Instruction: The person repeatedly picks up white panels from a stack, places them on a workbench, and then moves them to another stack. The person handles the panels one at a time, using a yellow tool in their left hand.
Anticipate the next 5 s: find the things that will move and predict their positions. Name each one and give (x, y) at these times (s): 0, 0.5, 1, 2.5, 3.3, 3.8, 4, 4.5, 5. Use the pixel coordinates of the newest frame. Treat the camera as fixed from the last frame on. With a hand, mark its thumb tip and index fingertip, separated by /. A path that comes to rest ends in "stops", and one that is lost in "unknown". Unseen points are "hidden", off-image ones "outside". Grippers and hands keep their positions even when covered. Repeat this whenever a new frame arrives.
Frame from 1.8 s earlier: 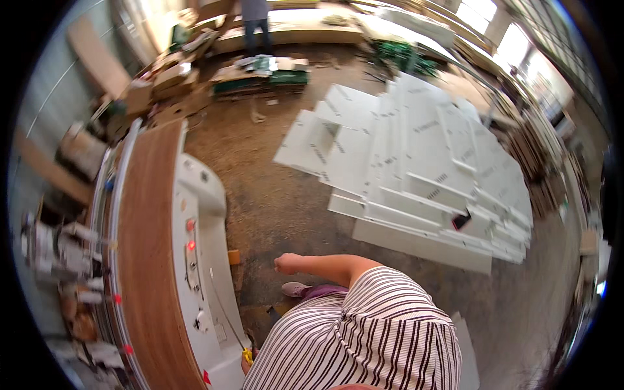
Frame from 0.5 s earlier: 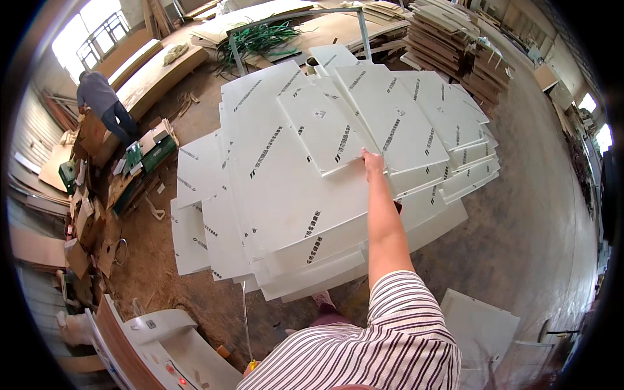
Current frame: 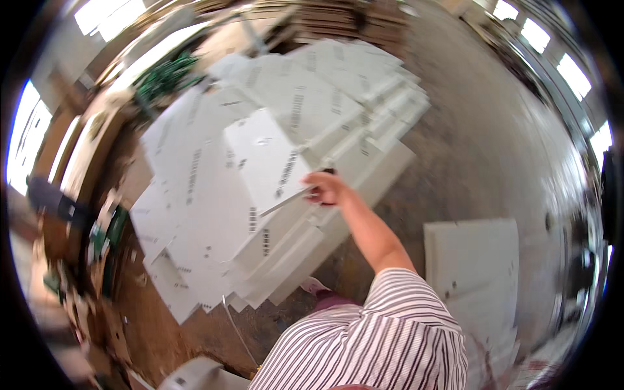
yellow air blow gun with long nozzle: (270, 366) (268, 359) (318, 332) (466, 257) (469, 258) (469, 261) (469, 261) (471, 263) (448, 248)
small white printed panel: (266, 159) (424, 286) (494, 317) (499, 304) (528, 304) (530, 273) (521, 279) (485, 327) (465, 297)
left hand: (265, 354)/(264, 354) (287, 343)/(285, 344) (346, 328)/(343, 327) (463, 265)/(467, 251) (462, 266)/(471, 250) (464, 267)/(472, 254) (463, 267)/(470, 255) (466, 268)/(468, 259) (455, 253)/(451, 256)
right hand: (307, 179)/(307, 179) (412, 287)/(400, 271) (462, 325)/(462, 315) (483, 337)/(482, 335) (519, 326)/(517, 329) (521, 293)/(519, 293) (509, 310)/(508, 310) (474, 368)/(472, 366) (473, 353)/(473, 344)

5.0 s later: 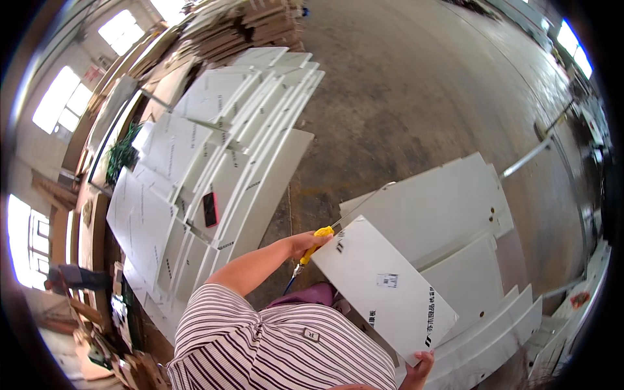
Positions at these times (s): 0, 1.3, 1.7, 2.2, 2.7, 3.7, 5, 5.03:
yellow air blow gun with long nozzle: (321, 235) (276, 113) (351, 74) (409, 48) (390, 59) (379, 105) (278, 126) (277, 126)
small white printed panel: (383, 286) (333, 118) (401, 87) (424, 70) (491, 131) (498, 217) stops
left hand: (331, 238)/(333, 242) (287, 115)/(282, 113) (360, 79)/(357, 72) (413, 56)/(415, 52) (393, 65)/(393, 65) (383, 109)/(382, 110) (281, 119)/(284, 122) (280, 119)/(283, 122)
right hand: (422, 354)/(424, 341) (322, 136)/(319, 139) (396, 100)/(387, 101) (428, 91)/(437, 84) (498, 128)/(496, 126) (482, 190)/(484, 189) (269, 83)/(261, 77) (265, 84)/(257, 78)

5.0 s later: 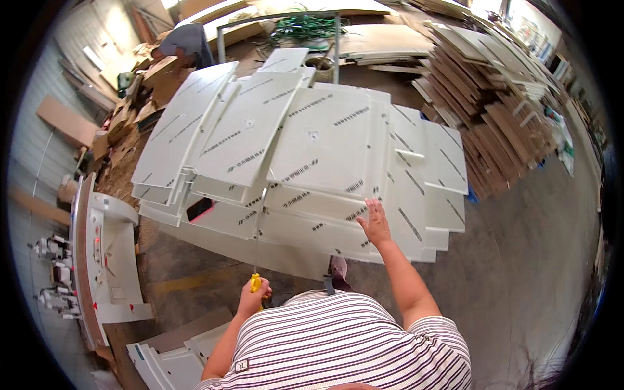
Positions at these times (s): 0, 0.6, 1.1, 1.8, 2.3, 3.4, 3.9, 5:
yellow air blow gun with long nozzle: (255, 283) (250, 283) (230, 296) (210, 196) (182, 225) (228, 296) (238, 389) (242, 378)
white panel with green sticker: (247, 127) (247, 127) (243, 128) (221, 114) (215, 147) (232, 236) (186, 366) outside
left hand: (267, 283)/(267, 285) (261, 278)/(261, 281) (238, 290)/(238, 292) (227, 195)/(214, 190) (192, 212)/(183, 212) (232, 290)/(238, 290) (233, 385)/(237, 379) (235, 373)/(237, 373)
right hand: (358, 219)/(367, 202) (304, 188)/(308, 180) (251, 181)/(256, 184) (220, 177)/(233, 178) (265, 199)/(273, 201) (333, 204)/(327, 190) (216, 293)/(214, 297) (175, 362)/(173, 360)

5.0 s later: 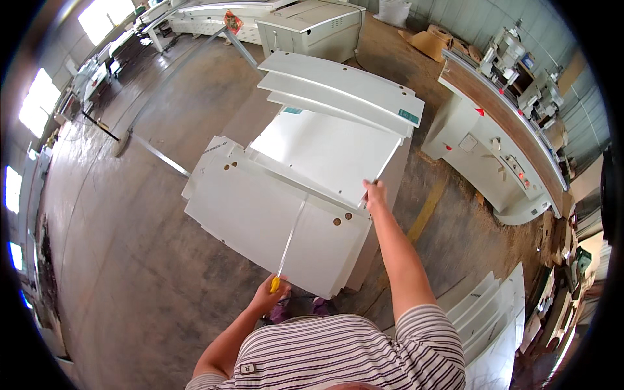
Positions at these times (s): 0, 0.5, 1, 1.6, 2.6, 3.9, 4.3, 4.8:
yellow air blow gun with long nozzle: (275, 284) (243, 285) (284, 323) outside (314, 385) outside outside outside
left hand: (286, 287)/(285, 281) (256, 287)/(259, 282) (285, 333)/(290, 330) outside outside/(310, 386) outside outside outside
right hand: (364, 183)/(368, 181) (335, 289)/(334, 291) (337, 378)/(338, 377) outside outside outside outside outside

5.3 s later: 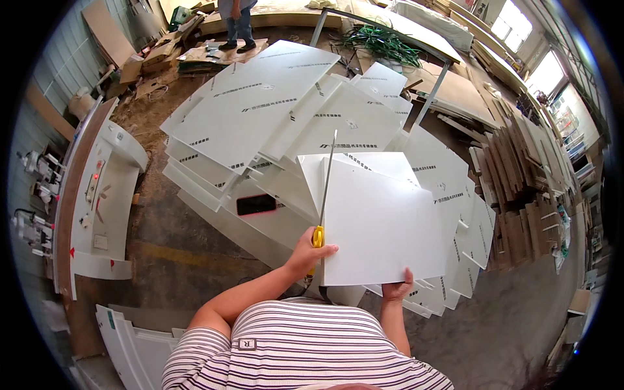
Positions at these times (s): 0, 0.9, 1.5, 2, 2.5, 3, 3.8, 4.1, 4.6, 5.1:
yellow air blow gun with long nozzle: (318, 237) (197, 194) (133, 253) (98, 235) (88, 244) (75, 228) (89, 218) (84, 221) (81, 223) (84, 232)
white rectangular panel: (378, 226) (271, 165) (254, 134) (190, 96) (104, 140) (83, 178) (84, 176) (85, 171) (81, 171) (76, 168)
white printed panel: (346, 164) (257, 110) hidden hidden hidden hidden hidden hidden hidden hidden
left hand: (335, 248)/(327, 236) (208, 194)/(209, 190) (136, 252)/(139, 247) (98, 229)/(101, 228) (88, 238)/(91, 238) (76, 223)/(77, 225) (91, 213)/(90, 216) (86, 216)/(86, 218) (82, 218)/(82, 220) (84, 226)/(85, 228)
right hand: (408, 269)/(403, 254) (290, 204)/(287, 200) (263, 158)/(261, 157) (192, 109)/(192, 106) (109, 133)/(109, 133) (87, 172)/(88, 172) (93, 165)/(95, 168) (93, 162)/(95, 164) (88, 166)/(90, 166) (83, 188)/(78, 187)

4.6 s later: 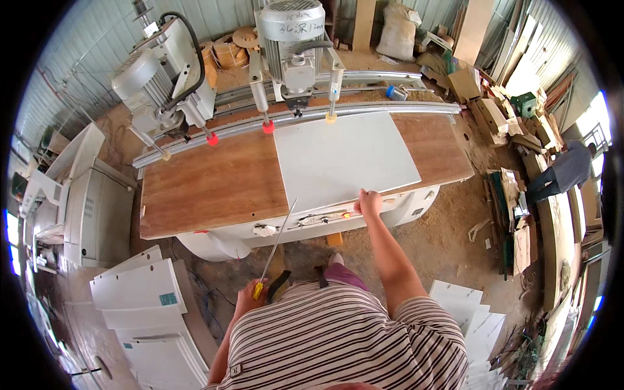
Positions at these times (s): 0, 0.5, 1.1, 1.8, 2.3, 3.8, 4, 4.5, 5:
yellow air blow gun with long nozzle: (257, 290) (247, 302) (253, 290) (269, 288) (270, 285) (255, 298) (253, 295) (259, 291) (270, 296)
white rectangular panel: (343, 159) (345, 157) (346, 157) (344, 156) (343, 156) (278, 167) stops
left hand: (266, 290)/(264, 281) (257, 302)/(254, 294) (265, 289)/(262, 283) (273, 282)/(277, 280) (281, 279)/(280, 276) (263, 297)/(262, 291) (263, 295)/(261, 289) (268, 290)/(266, 283) (279, 293)/(279, 292)
right hand: (358, 190)/(360, 197) (317, 202)/(313, 185) (316, 202)/(315, 182) (370, 196)/(374, 170) (388, 195)/(394, 164) (318, 205)/(325, 174) (317, 205)/(326, 174) (320, 204)/(325, 175) (347, 196)/(352, 180)

